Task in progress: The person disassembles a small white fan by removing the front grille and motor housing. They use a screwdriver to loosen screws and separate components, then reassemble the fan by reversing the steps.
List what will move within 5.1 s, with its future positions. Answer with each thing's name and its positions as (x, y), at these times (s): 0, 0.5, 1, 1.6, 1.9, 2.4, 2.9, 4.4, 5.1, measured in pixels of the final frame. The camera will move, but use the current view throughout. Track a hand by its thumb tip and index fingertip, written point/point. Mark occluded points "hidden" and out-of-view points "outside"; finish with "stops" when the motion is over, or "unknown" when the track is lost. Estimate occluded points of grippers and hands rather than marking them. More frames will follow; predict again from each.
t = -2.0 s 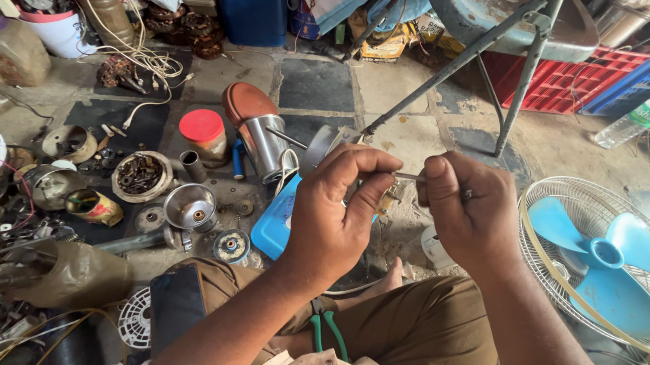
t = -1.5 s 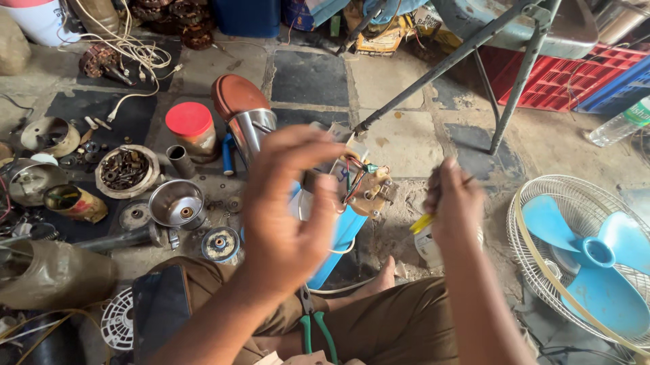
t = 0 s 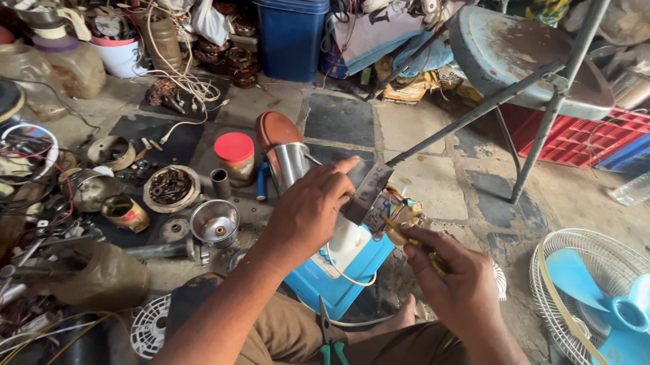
small yellow screwdriver: (418, 246) (417, 246) (402, 237) (400, 230) (393, 237) (401, 220) (417, 240) stops
left hand: (346, 196)/(343, 191) (346, 197)/(343, 190) (344, 198)/(343, 189) (345, 199)/(345, 192) (342, 198)/(343, 190) (337, 197)/(344, 188) (333, 202)/(346, 190) (341, 199)/(346, 189) (343, 200)/(345, 189)
right hand: (408, 252)/(408, 231) (408, 248)/(407, 230) (413, 239)/(403, 228) (401, 244)/(386, 220) (397, 250)/(379, 217) (415, 231)/(403, 208) (410, 240)/(403, 221) (407, 245)/(402, 223) (407, 246)/(409, 224)

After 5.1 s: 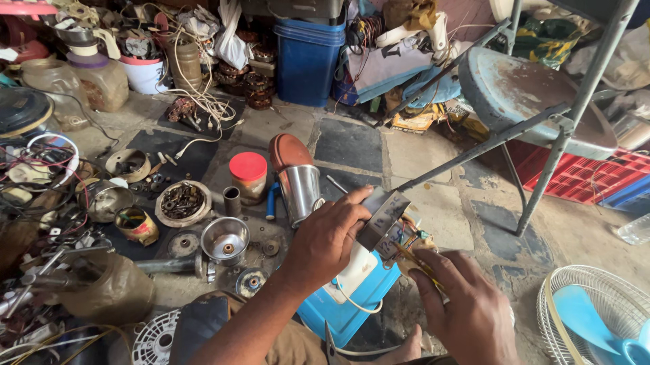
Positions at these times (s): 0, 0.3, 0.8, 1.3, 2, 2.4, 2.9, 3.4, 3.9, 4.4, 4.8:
small yellow screwdriver: (427, 270) (422, 288) (400, 282) (396, 286) (397, 278) (396, 272) (387, 284) (395, 266) (390, 268) (432, 348) outside
thin metal pin: hidden hidden hidden hidden hidden hidden hidden hidden hidden (387, 308) (364, 330)
left hand: (359, 226)/(362, 216) (360, 225)/(362, 214) (360, 226)/(365, 214) (360, 226)/(364, 214) (358, 225)/(365, 213) (358, 227)/(364, 215) (360, 226)/(365, 214) (360, 225)/(366, 214) (346, 217)/(346, 206) (359, 321)/(359, 313) (351, 339)/(352, 328)
right hand: (420, 275)/(422, 253) (405, 272)/(419, 243) (387, 260)/(397, 242) (384, 259)/(393, 241) (383, 253)/(394, 241) (389, 253)/(397, 239) (378, 263)/(385, 248) (389, 254)/(397, 238) (387, 253)/(397, 245) (400, 327)/(401, 308) (381, 345)/(378, 329)

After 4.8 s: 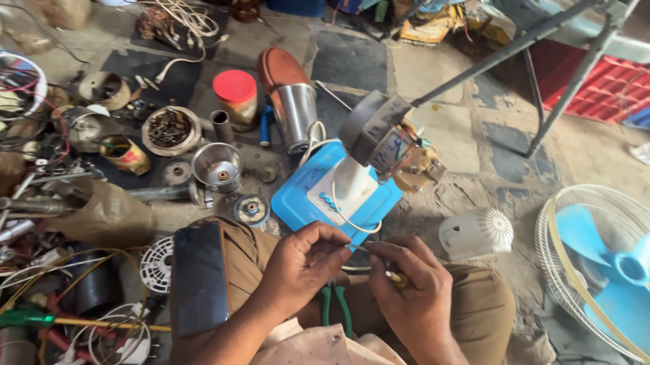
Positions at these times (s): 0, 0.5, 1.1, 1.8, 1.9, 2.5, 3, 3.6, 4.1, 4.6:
small yellow screwdriver: (394, 277) (374, 285) (374, 285) (370, 276) (371, 275) (366, 267) (328, 233) (325, 217) (322, 204) (377, 253)
thin metal pin: (359, 246) (346, 267) (343, 268) (340, 274) (341, 275) hidden hidden hidden hidden (330, 250)
left hand: (346, 255)/(347, 246) (335, 272)/(335, 263) (336, 282)/(336, 278) (333, 282)/(334, 275) (333, 283)/(334, 275) (334, 281)/(331, 271) (226, 216)/(228, 209) (186, 225)/(187, 216) (218, 236)/(221, 224) (310, 244)/(314, 241)
right hand: (375, 259)/(372, 245) (363, 278)/(354, 260) (355, 276)/(353, 262) (349, 278)/(349, 267) (351, 276)/(348, 267) (352, 274)/(348, 265) (319, 233)/(321, 219) (295, 238)/(299, 234) (310, 218)/(311, 206) (342, 257)/(350, 252)

